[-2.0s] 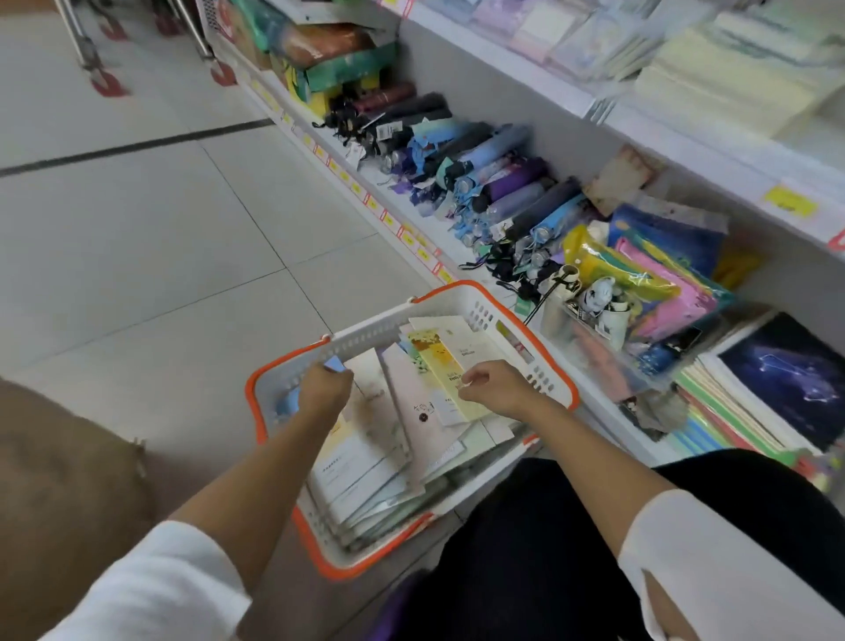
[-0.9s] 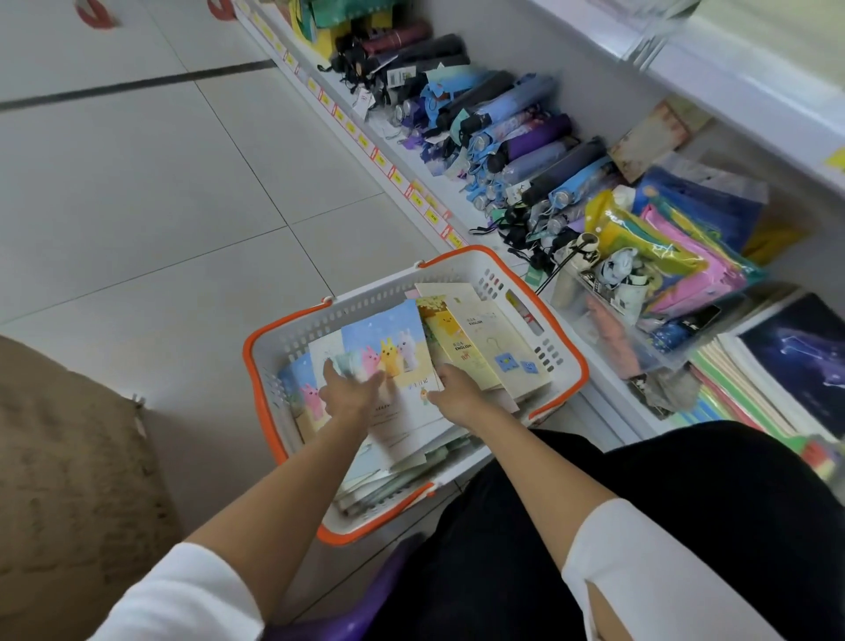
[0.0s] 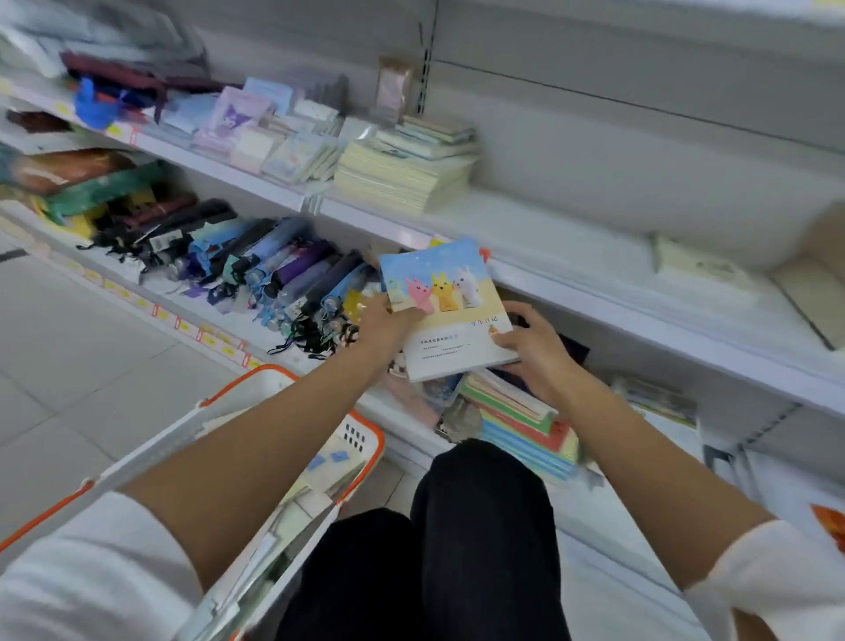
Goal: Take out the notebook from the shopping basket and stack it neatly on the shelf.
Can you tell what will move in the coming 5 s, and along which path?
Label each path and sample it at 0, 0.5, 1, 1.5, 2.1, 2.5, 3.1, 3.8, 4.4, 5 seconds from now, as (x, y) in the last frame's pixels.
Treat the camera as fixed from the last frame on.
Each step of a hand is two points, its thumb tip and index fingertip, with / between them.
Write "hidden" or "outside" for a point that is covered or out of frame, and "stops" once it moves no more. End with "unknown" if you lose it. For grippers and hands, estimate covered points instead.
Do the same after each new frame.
blue notebook with three cartoon animals: (448, 309) (707, 246) (723, 268) (716, 263) (713, 254) (717, 253) (725, 253) hidden hidden hidden
white notebook with rabbit and leaf illustration: hidden hidden hidden hidden hidden hidden hidden (154, 582) (138, 549) (155, 540)
left hand: (424, 315)/(419, 301) (655, 272)/(639, 230) (679, 281)/(670, 248) (676, 289)/(664, 268) (674, 273)/(662, 255) (671, 274)/(667, 241) (495, 272)/(497, 271) (220, 442)/(214, 446) (166, 576)/(146, 604) (138, 583)/(131, 570)
right hand: (496, 341)/(494, 311) (733, 294)/(734, 268) (745, 301)/(745, 300) (729, 316)/(738, 292) (730, 294)/(740, 282) (729, 297)/(743, 279) (587, 267)/(578, 258) (312, 423)/(303, 424) (279, 450)/(268, 447) (270, 492)/(262, 488)

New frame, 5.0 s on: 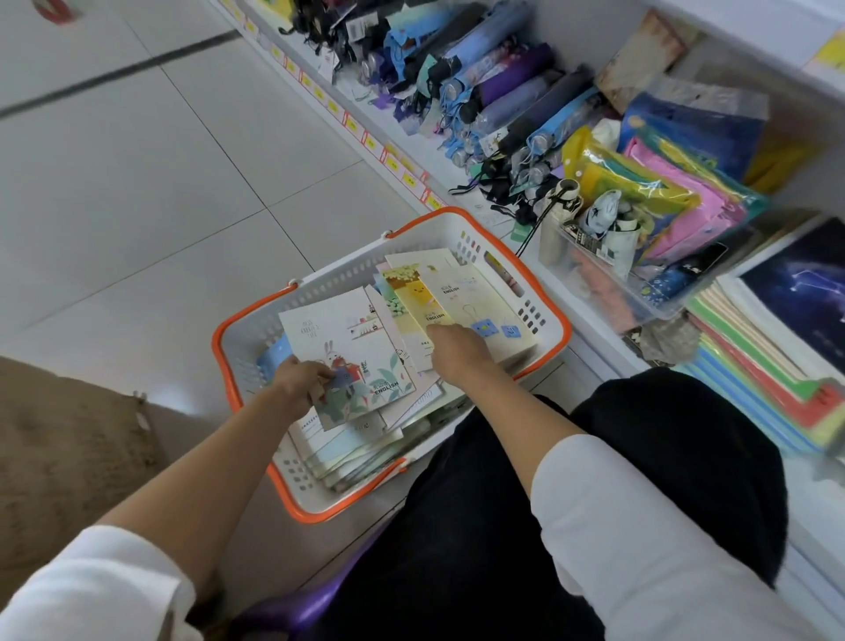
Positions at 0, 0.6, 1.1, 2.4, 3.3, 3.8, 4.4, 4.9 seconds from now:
yellow notebook with yellow and pink characters: (424, 307) (362, 321) (461, 256) outside outside outside outside outside
left hand: (330, 381)/(325, 368) (350, 334)/(354, 319) (431, 268)/(446, 264) outside outside outside outside (750, 131)/(759, 125)
right hand: (445, 347)/(436, 339) (393, 328)/(399, 303) (514, 286)/(517, 249) outside outside outside outside outside

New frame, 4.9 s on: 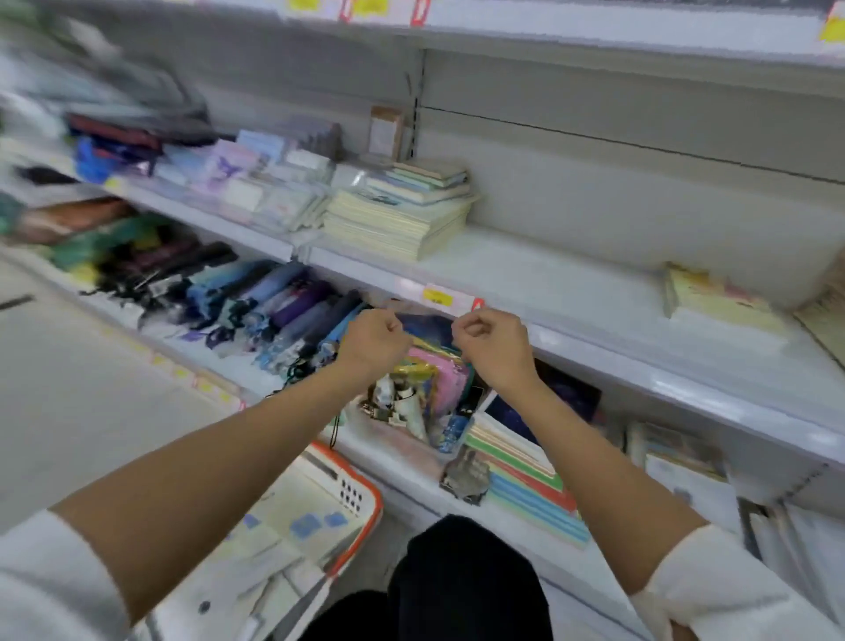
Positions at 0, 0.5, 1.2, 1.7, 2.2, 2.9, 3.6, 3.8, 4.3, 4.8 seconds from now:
cream notebook with blue binder clip pictures: (257, 529) (257, 529) (192, 501) (220, 486) (241, 462) (523, 320) (766, 288) (758, 303) (761, 302) (750, 296)
left hand: (397, 344)/(389, 345) (201, 501)/(192, 507) (180, 537)/(186, 535) (244, 509)/(248, 512) (230, 476)/(238, 465) (474, 327)/(473, 317) (676, 282)/(657, 247) (680, 299)/(663, 272) (699, 319)/(682, 301) (672, 307)/(675, 297)
right hand: (458, 334)/(453, 338) (301, 496)/(298, 502) (269, 524)/(263, 519) (262, 527)/(258, 527) (308, 485)/(301, 465) (580, 350)/(567, 319) (803, 326)/(784, 311) (794, 339)/(789, 344) (755, 333)/(783, 328) (754, 323)/(771, 318)

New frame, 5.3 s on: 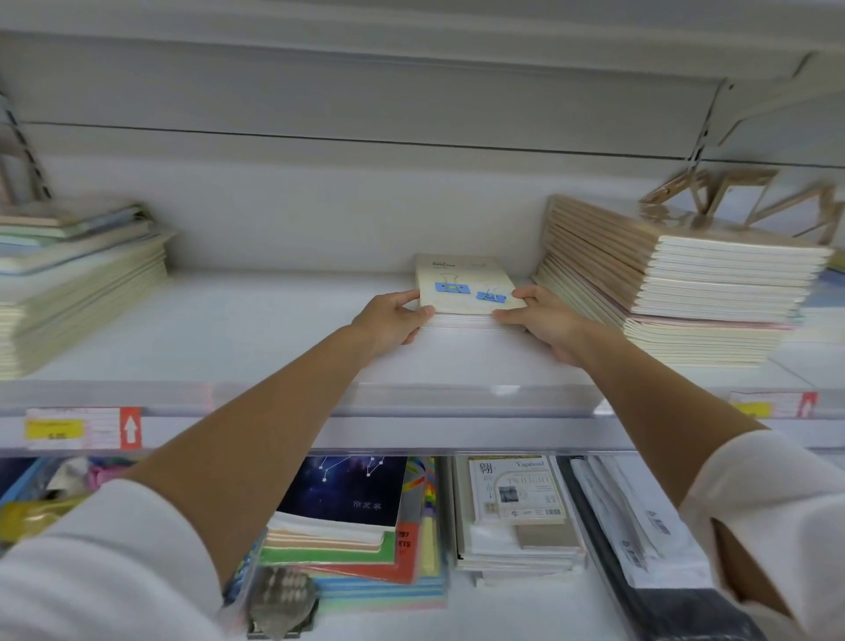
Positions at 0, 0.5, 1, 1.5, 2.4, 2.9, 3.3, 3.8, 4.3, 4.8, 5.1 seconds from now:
cream notebook with blue binder clip pictures: (467, 286) (468, 285) (466, 284) (457, 303) stops
pastel notebook with three bears: outside outside outside outside outside outside outside outside outside outside (41, 541)
left hand: (429, 309)/(429, 292) (417, 306)/(416, 292) (404, 296)/(408, 302) (173, 373)/(181, 385) outside outside outside outside outside outside (86, 462)/(109, 408)
right hand: (490, 316)/(507, 297) (493, 312)/(512, 294) (490, 303)/(517, 282) (247, 384)/(233, 376) outside outside outside outside outside outside (299, 507)/(251, 441)

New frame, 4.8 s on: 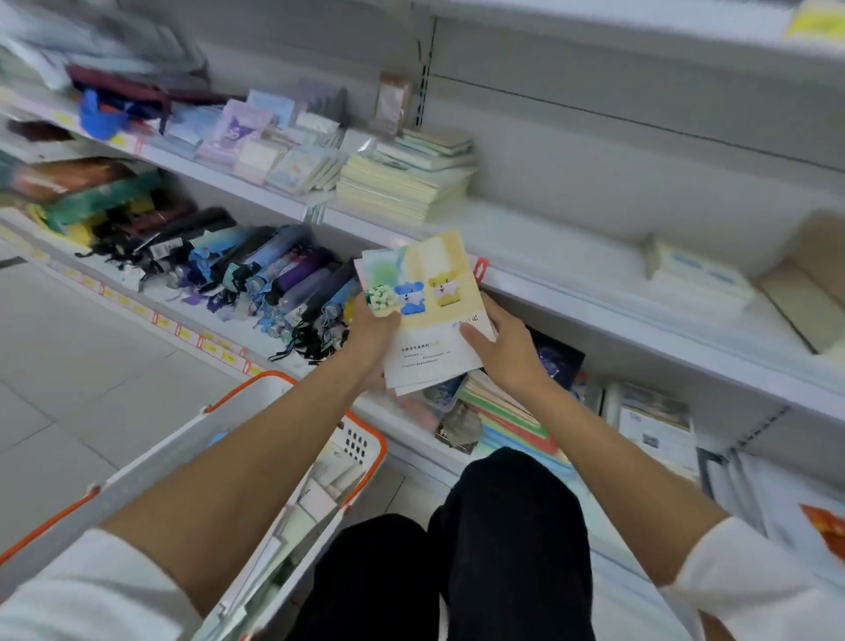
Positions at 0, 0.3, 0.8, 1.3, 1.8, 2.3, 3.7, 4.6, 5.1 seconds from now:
pastel notebook with three bears: (426, 312) (539, 278) (726, 251) (688, 271) (687, 266) (684, 264) (699, 265) stops
blue notebook with three cartoon animals: hidden hidden hidden hidden hidden hidden hidden (120, 582) (170, 544)
pale pink notebook with small illustration: (232, 538) (232, 538) (232, 538) (232, 538) (232, 538) (232, 538) (232, 538) (219, 522) (239, 523)
left hand: (395, 318)/(386, 294) (509, 270)/(520, 251) (686, 273)/(694, 253) (681, 274)/(666, 264) (667, 272)/(660, 260) (656, 279)/(660, 260) (328, 341)/(317, 348) (159, 580)/(110, 625) (207, 564)/(170, 561)
right hand: (468, 325)/(460, 292) (596, 329)/(587, 288) (777, 296)/(776, 267) (721, 288)/(739, 287) (721, 287)/(737, 281) (716, 286)/(734, 279) (374, 332)/(377, 335) (246, 521)/(272, 486) (246, 524)/(264, 505)

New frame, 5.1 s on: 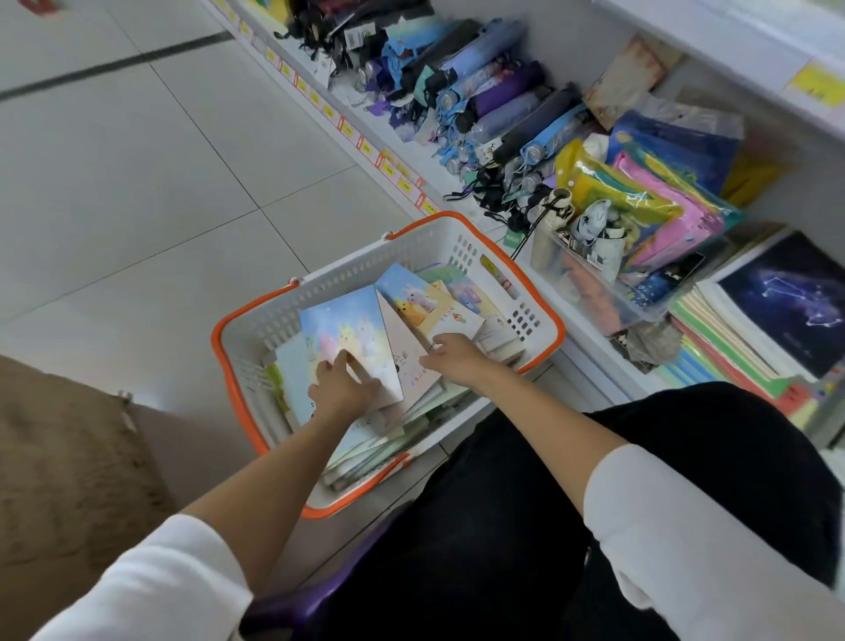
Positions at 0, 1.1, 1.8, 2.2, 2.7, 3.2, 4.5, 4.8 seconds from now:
pale pink notebook with small illustration: (411, 357) (419, 302) outside outside outside outside outside outside
left hand: (377, 378)/(348, 362) (411, 308)/(411, 298) (802, 169)/(771, 165) outside outside outside outside outside
right hand: (418, 361)/(432, 348) (494, 326)/(472, 312) outside outside outside outside outside outside

